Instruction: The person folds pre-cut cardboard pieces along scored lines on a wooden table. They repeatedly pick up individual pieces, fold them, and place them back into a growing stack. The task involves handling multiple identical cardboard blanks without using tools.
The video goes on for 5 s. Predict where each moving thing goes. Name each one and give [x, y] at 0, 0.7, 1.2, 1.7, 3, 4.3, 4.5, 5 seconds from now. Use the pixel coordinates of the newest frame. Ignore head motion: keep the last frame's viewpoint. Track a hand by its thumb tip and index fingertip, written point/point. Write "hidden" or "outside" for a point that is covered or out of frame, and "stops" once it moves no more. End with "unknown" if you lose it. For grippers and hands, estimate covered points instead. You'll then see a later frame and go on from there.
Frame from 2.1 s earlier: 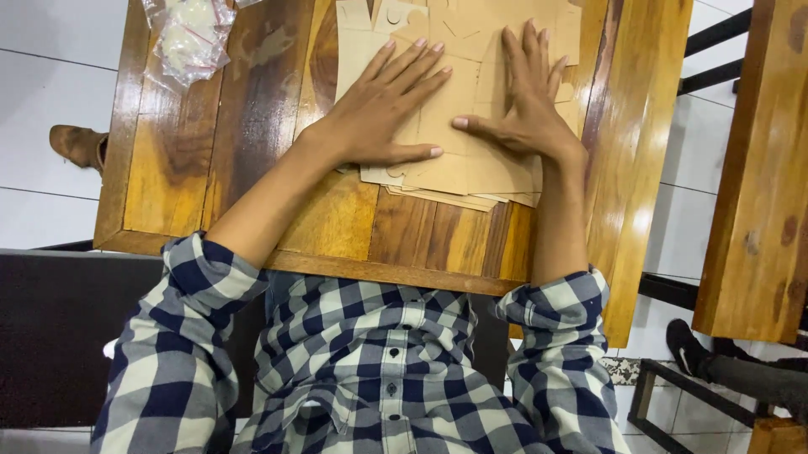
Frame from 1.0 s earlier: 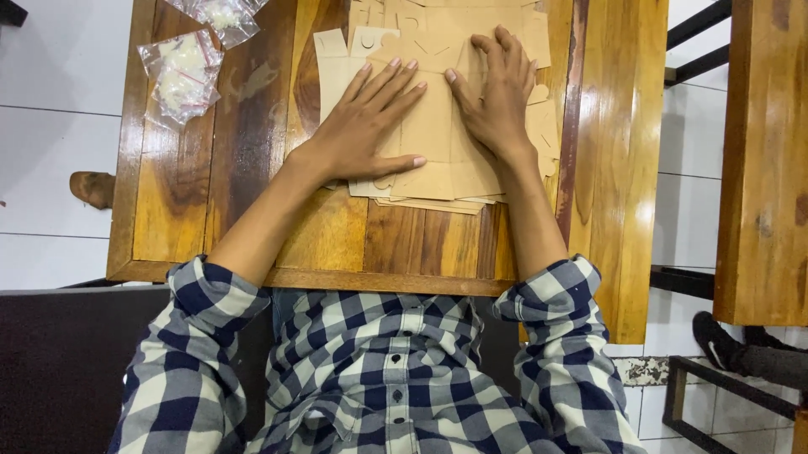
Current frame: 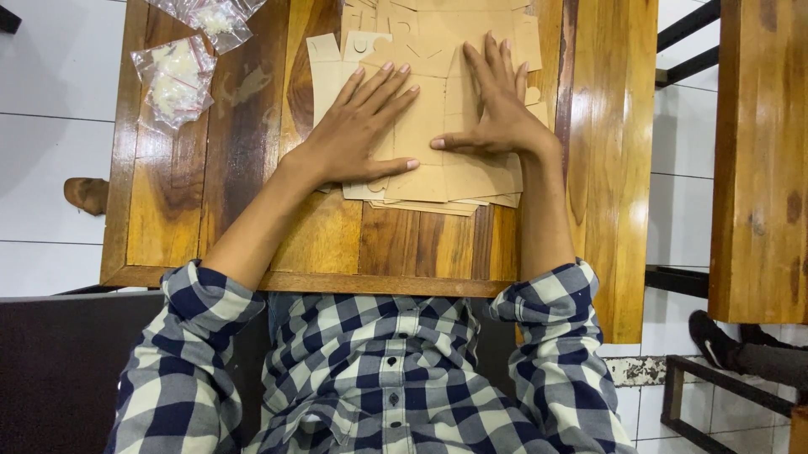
right hand: [435, 148]/[465, 42] [432, 113]/[456, 54] [445, 78]/[458, 56] [449, 82]/[462, 55] [433, 109]/[456, 56] [438, 130]/[453, 66] [438, 151]/[453, 63] [436, 150]/[452, 63]

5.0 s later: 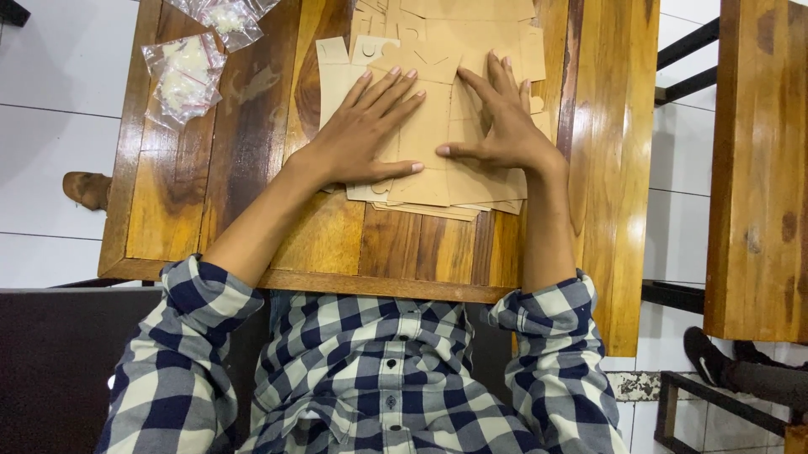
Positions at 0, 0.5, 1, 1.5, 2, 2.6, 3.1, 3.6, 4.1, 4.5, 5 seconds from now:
die-cut cardboard box blank, brown outside and pale inside: [386, 124] [385, 124] [385, 124] [384, 124] [386, 122] [388, 122] [390, 134] [404, 142] stops
left hand: [423, 170]/[427, 92] [423, 169]/[427, 93] [422, 170]/[426, 94] [389, 93]/[370, 36] [370, 76]/[358, 63] [383, 86]/[371, 65] [386, 76]/[387, 29] [436, 165]/[456, 114] [375, 85]/[361, 55] [322, 87]/[305, 68] [334, 110]/[310, 61]
right hand: [440, 153]/[458, 70] [443, 116]/[459, 71] [449, 85]/[465, 72] [446, 101]/[465, 74] [443, 118]/[457, 86] [459, 109]/[446, 94] [455, 113]/[436, 100] [440, 119]/[437, 96] [534, 68]/[517, 52] [445, 99]/[428, 86] [408, 124]/[402, 88]

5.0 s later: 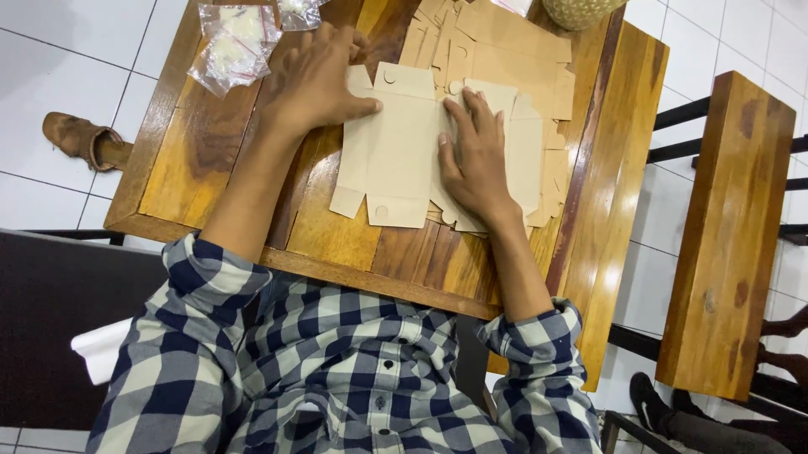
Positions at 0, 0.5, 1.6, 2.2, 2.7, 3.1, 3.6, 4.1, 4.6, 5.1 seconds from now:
die-cut cardboard box blank, brown outside and pale inside: [434, 150] [438, 150] [435, 147] [424, 148] [449, 153] stops
left hand: [375, 109]/[362, 57] [375, 85]/[354, 67] [352, 74]/[350, 71] [409, 52]/[409, 57] [437, 140]/[425, 114] [429, 124]/[419, 98] [425, 130]/[418, 89] [414, 167]/[425, 92] [406, 186]/[431, 87] [410, 173]/[427, 85]
right hand: [445, 137]/[447, 102] [445, 137]/[446, 102] [444, 136]/[447, 104] [417, 151]/[420, 115] [464, 133]/[463, 128] [524, 109]/[520, 91] [438, 148]/[456, 96] stops

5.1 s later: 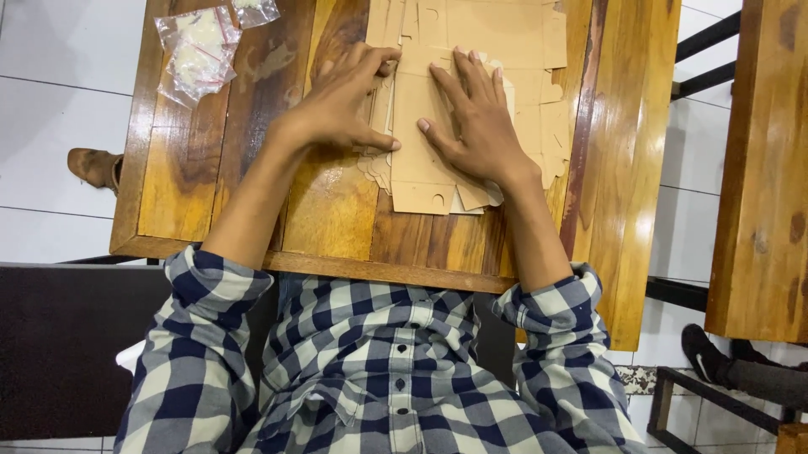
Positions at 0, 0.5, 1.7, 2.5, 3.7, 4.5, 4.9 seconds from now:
left hand: [395, 154]/[398, 58] [400, 143]/[398, 59] [400, 139]/[399, 62] [399, 147]/[399, 59] [397, 106]/[391, 56] [387, 159]/[393, 54] [387, 155]/[387, 45]
right hand: [420, 122]/[430, 65] [419, 122]/[431, 64] [419, 121]/[430, 65] [419, 121]/[430, 65] [489, 79]/[489, 70] [480, 82]/[478, 103] [460, 90]/[426, 80]

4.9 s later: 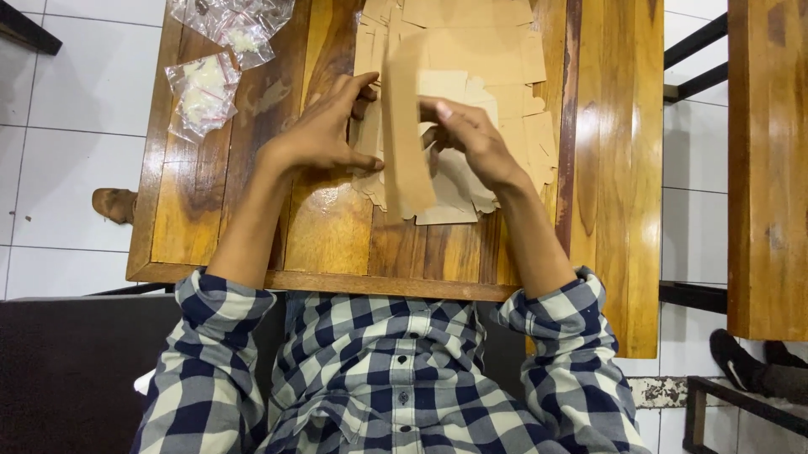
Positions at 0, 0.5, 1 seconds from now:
die-cut cardboard box blank, brown outside and pale inside: [412, 141] [394, 145] [398, 145]
left hand: [380, 174]/[375, 74] [372, 155]/[375, 106] [330, 69]/[334, 65]
right hand: [440, 108]/[410, 102] [411, 130]/[381, 121] [410, 134]/[385, 123]

